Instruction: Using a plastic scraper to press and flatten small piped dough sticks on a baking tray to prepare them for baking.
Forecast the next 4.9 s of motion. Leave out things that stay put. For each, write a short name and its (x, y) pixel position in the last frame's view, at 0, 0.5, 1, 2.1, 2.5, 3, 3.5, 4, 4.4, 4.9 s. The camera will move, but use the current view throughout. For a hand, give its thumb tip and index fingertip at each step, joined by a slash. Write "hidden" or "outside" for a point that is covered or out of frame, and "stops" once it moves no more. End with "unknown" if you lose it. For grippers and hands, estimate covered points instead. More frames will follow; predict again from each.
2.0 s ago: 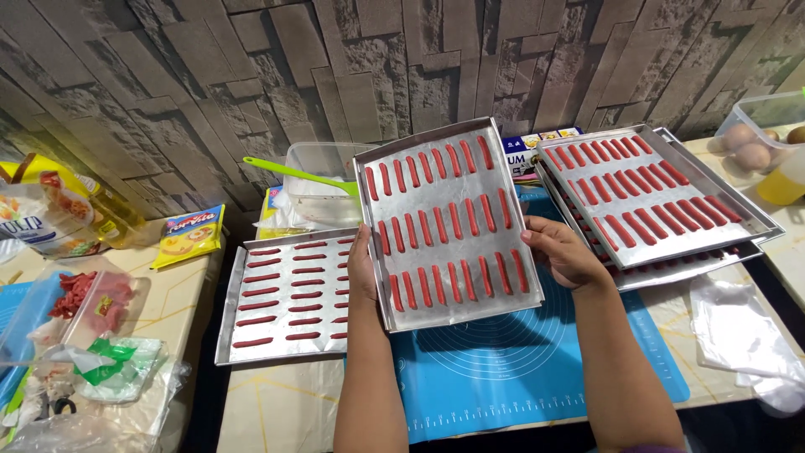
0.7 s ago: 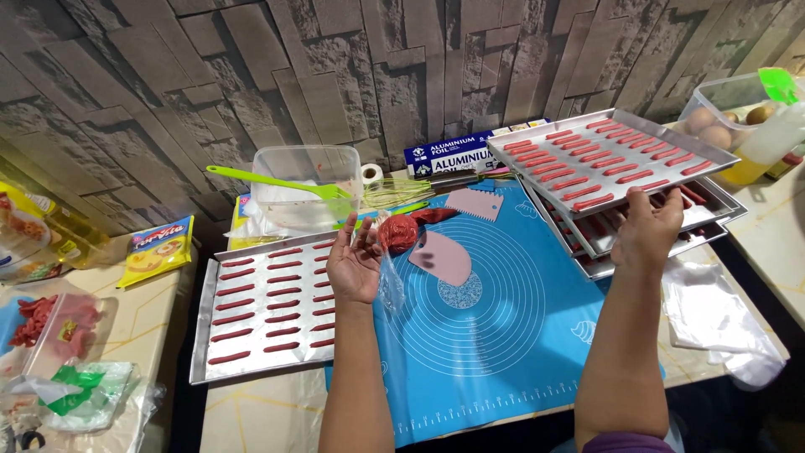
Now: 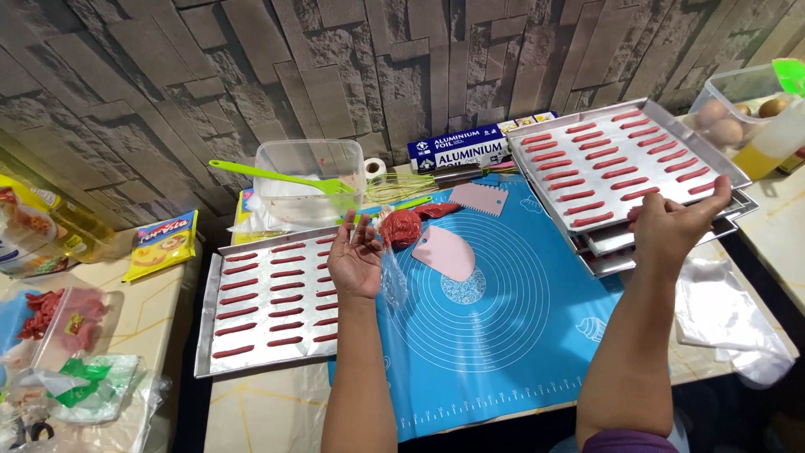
metal baking tray with red dough sticks: (283, 302) (283, 302) (283, 302) (277, 294) (257, 299) (269, 217) (375, 183) (390, 200) (404, 203) (406, 201)
pink rounded plastic scraper: (444, 253) (444, 253) (444, 253) (444, 253) (447, 250) (447, 257) (447, 257) (466, 254) (476, 202) (464, 207)
left hand: (341, 228)/(352, 211) (341, 230)/(350, 214) (355, 242)/(354, 226) (215, 299)/(209, 302) (162, 318)/(171, 313) (186, 279)/(204, 270) (314, 231)/(300, 223) (321, 231)/(321, 221) (329, 231)/(341, 224) (329, 228)/(348, 232)
right hand: (655, 200)/(719, 178) (525, 209)/(543, 190) (481, 228)/(474, 218) (454, 250)/(454, 232) (438, 281)/(447, 232) (445, 283)/(454, 225) (441, 287)/(455, 229) (468, 240)/(463, 234) (485, 214)/(499, 198) (468, 220)/(477, 206)

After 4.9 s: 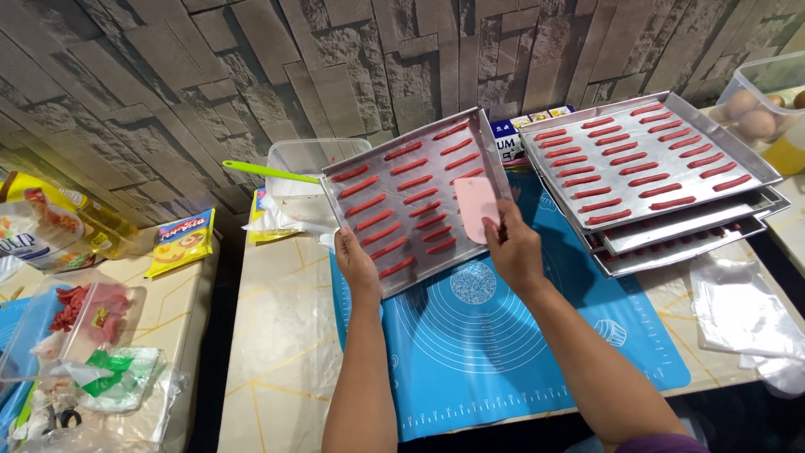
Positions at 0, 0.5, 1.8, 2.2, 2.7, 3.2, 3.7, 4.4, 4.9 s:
metal baking tray with red dough sticks: (419, 201) (420, 202) (418, 202) (424, 202) (427, 210) (427, 218) (430, 224) (434, 227) (437, 228)
pink rounded plastic scraper: (477, 209) (475, 214) (507, 197) (513, 191) (517, 189) (514, 185) (514, 169) (509, 170) (499, 178)
left hand: (340, 229)/(360, 233) (340, 231)/(360, 235) (338, 233)/(358, 237) (336, 233)/(359, 239) (338, 230)/(360, 238) (338, 228)/(352, 226) (340, 237)/(339, 220) (340, 242)/(344, 222) (341, 238)/(346, 222)
right hand: (481, 221)/(491, 207) (478, 222)/(484, 208) (511, 207)/(516, 202) (518, 203)/(523, 198) (523, 199)/(525, 195) (516, 213)/(526, 191) (522, 196)/(524, 191) (515, 199)/(515, 187) (510, 209)/(505, 207)

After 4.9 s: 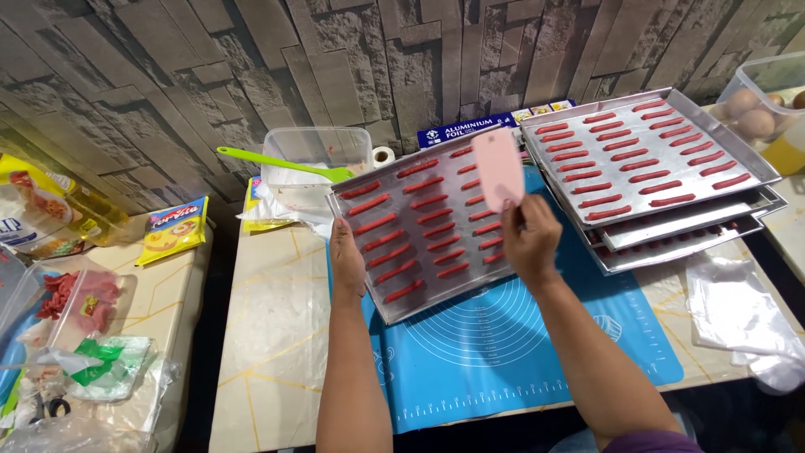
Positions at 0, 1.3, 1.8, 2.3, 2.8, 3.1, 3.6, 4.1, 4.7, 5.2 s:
metal baking tray with red dough sticks: (434, 220) (438, 219) (440, 222) (446, 225) (449, 224) (451, 225) (441, 222) (425, 220) (414, 213) (416, 210)
pink rounded plastic scraper: (498, 170) (458, 183) (475, 182) (434, 206) (433, 205) (439, 194) (442, 205) (425, 223) (419, 239) (409, 245)
left hand: (337, 228)/(342, 212) (342, 225)/(348, 210) (349, 223)/(350, 209) (352, 219)/(353, 205) (354, 221)/(355, 205) (354, 221)/(356, 202) (344, 221)/(345, 211) (329, 221)/(346, 213) (317, 226)/(338, 219) (321, 223)/(345, 220)
right hand: (509, 202)/(504, 200) (467, 214)/(468, 207) (474, 216)/(477, 218) (441, 236)/(448, 218) (440, 237)/(445, 216) (444, 224)/(450, 204) (447, 236)/(452, 216) (432, 245)/(437, 227) (434, 261)/(437, 241) (423, 266)/(423, 250)

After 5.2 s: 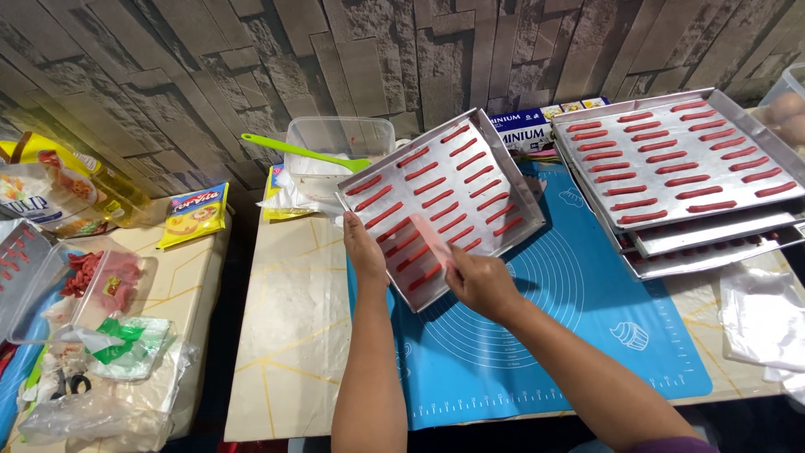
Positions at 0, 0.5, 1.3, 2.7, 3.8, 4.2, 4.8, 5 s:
metal baking tray with red dough sticks: (440, 206) (445, 202) (462, 202) (472, 201) (473, 202) (475, 201) stops
pink rounded plastic scraper: (433, 243) (445, 229) (451, 219) (451, 209) (444, 230) (423, 241) (415, 240) (418, 225)
left hand: (343, 215)/(367, 214) (349, 215)/(368, 206) (372, 214)/(377, 190) (375, 221)/(378, 199) (375, 215)/(390, 193) (380, 216)/(394, 191) (385, 224)/(403, 202) (392, 221)/(401, 195)
right hand: (445, 265)/(446, 249) (453, 255)/(457, 241) (459, 246)/(463, 243) (460, 239)/(465, 236) (449, 262)/(458, 265) (437, 271)/(441, 264) (429, 270)/(433, 259) (429, 260)/(433, 249)

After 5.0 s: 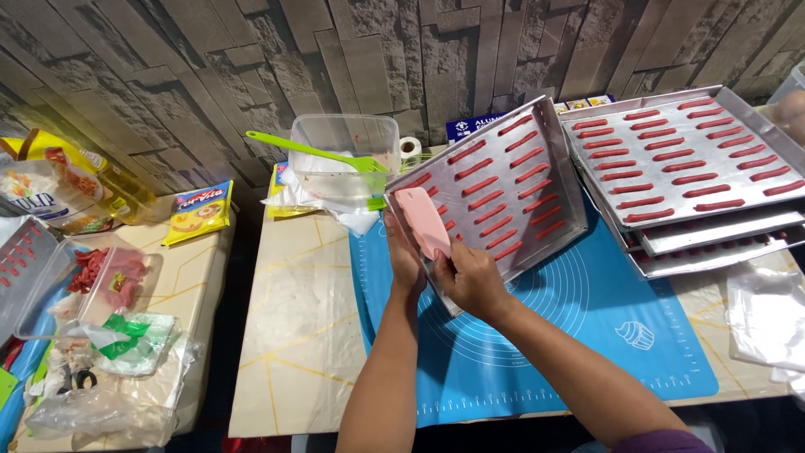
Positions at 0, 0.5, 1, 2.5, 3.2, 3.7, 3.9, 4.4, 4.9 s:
metal baking tray with red dough sticks: (485, 203) (488, 204) (480, 207) (447, 201) stops
pink rounded plastic scraper: (423, 223) (418, 223) (451, 214) (456, 223) (450, 235) (496, 193) (490, 199) (477, 212) (484, 204)
left hand: (397, 219)/(405, 193) (397, 220)/(418, 197) (374, 207)/(402, 189) (349, 213)/(370, 208) (350, 210)/(370, 204) (351, 207)/(374, 197) stops
right hand: (433, 258)/(437, 247) (428, 256)/(434, 244) (452, 250)/(459, 239) (462, 250)/(469, 231) (458, 261)/(461, 240) (496, 220)/(502, 211) (497, 223)/(503, 212) (483, 234)/(488, 226) (494, 228)/(502, 228)

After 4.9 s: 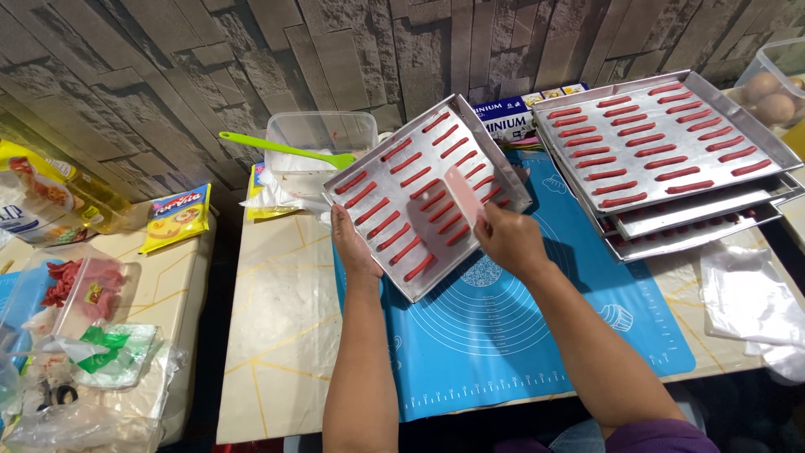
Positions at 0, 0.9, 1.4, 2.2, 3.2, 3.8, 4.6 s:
pink rounded plastic scraper: (464, 198) (474, 182) (471, 190) (487, 176) (491, 197) (492, 196) (493, 187)
right hand: (475, 221)/(483, 220) (485, 203)/(494, 216) (490, 200)/(496, 208) (510, 188)/(504, 188) (532, 196)/(509, 182) (534, 192)/(508, 179) (531, 184)/(513, 173)

